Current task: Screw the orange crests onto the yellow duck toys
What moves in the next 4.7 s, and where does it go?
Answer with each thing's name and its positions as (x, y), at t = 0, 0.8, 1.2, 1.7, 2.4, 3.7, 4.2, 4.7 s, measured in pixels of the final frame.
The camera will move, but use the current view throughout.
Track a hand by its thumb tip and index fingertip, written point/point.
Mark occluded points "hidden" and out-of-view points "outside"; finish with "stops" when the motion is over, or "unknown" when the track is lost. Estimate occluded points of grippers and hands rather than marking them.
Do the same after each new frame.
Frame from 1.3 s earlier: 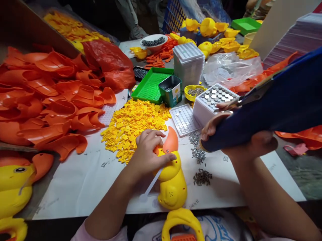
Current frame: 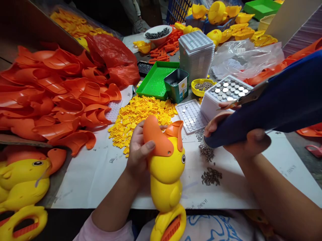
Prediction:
blue electric screwdriver: (269, 107) (259, 155) (256, 163) (257, 163) (255, 163) (261, 144) (263, 136) (266, 167)
yellow duck toy with orange crest: (167, 182) (173, 188) (172, 190) (172, 190) (173, 189) (175, 184) (175, 184) (175, 190)
left hand: (154, 142)/(150, 122) (190, 166)/(185, 159) (189, 164)/(186, 164) (188, 164)/(186, 166) (188, 164)/(188, 164) (179, 147)/(181, 148) (179, 148)/(180, 150) (185, 157)/(185, 158)
right hand: (258, 134)/(229, 121) outside/(313, 127) (308, 147)/(284, 162) (321, 145)/(282, 163) (304, 124)/(265, 163) (304, 120)/(250, 139) unknown

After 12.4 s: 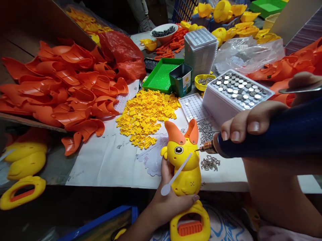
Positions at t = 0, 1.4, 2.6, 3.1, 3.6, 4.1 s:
blue electric screwdriver: (272, 137) (271, 143) outside outside outside (302, 81)
yellow duck toy with orange crest: (186, 175) (186, 177) (182, 176) (184, 168) (178, 156) (185, 167)
left hand: (197, 194)/(164, 154) (198, 196)/(161, 155) (196, 196)/(160, 157) (196, 181)/(165, 149) (185, 166)/(162, 140) (178, 181)/(171, 156)

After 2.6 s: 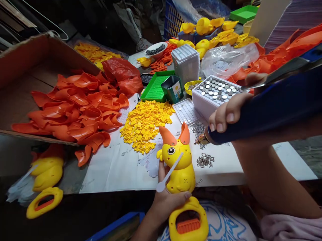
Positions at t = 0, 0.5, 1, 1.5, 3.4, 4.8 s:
blue electric screwdriver: (267, 114) (257, 88) (251, 83) (240, 85) hidden hidden
yellow duck toy with orange crest: (180, 175) (181, 167) (176, 157) (182, 167) (178, 159) (178, 160)
left hand: (190, 191)/(161, 161) (191, 177)/(164, 152) (182, 166)/(161, 144) (176, 180)/(169, 158) (182, 143)/(184, 148) (183, 142)/(184, 147)
right hand: outside/(250, 82) (263, 103)/(227, 87) (240, 105)/(214, 93) (229, 106)/(213, 104) unknown

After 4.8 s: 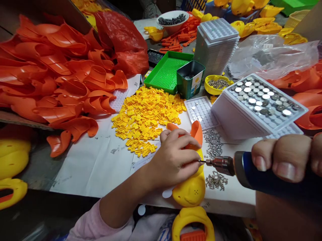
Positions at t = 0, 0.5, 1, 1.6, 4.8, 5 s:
left hand: (199, 159)/(199, 165) (202, 162)/(198, 162) (182, 133)/(182, 135) (187, 135)/(185, 138) (200, 155)/(193, 130) (199, 155)/(193, 132)

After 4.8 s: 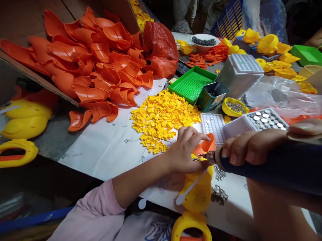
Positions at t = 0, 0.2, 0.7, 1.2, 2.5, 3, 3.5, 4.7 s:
blue electric screwdriver: hidden (302, 161) outside outside outside outside hidden outside
yellow duck toy with orange crest: (196, 189) (197, 189) (191, 187) (211, 201) (189, 186) (185, 186) (185, 186) (185, 182)
left hand: (212, 165)/(208, 141) (211, 164)/(207, 143) (210, 154)/(201, 151) (207, 139)/(201, 128) (204, 150)/(206, 146) (210, 165)/(204, 162) (207, 159)/(201, 159) (198, 138)/(196, 142)

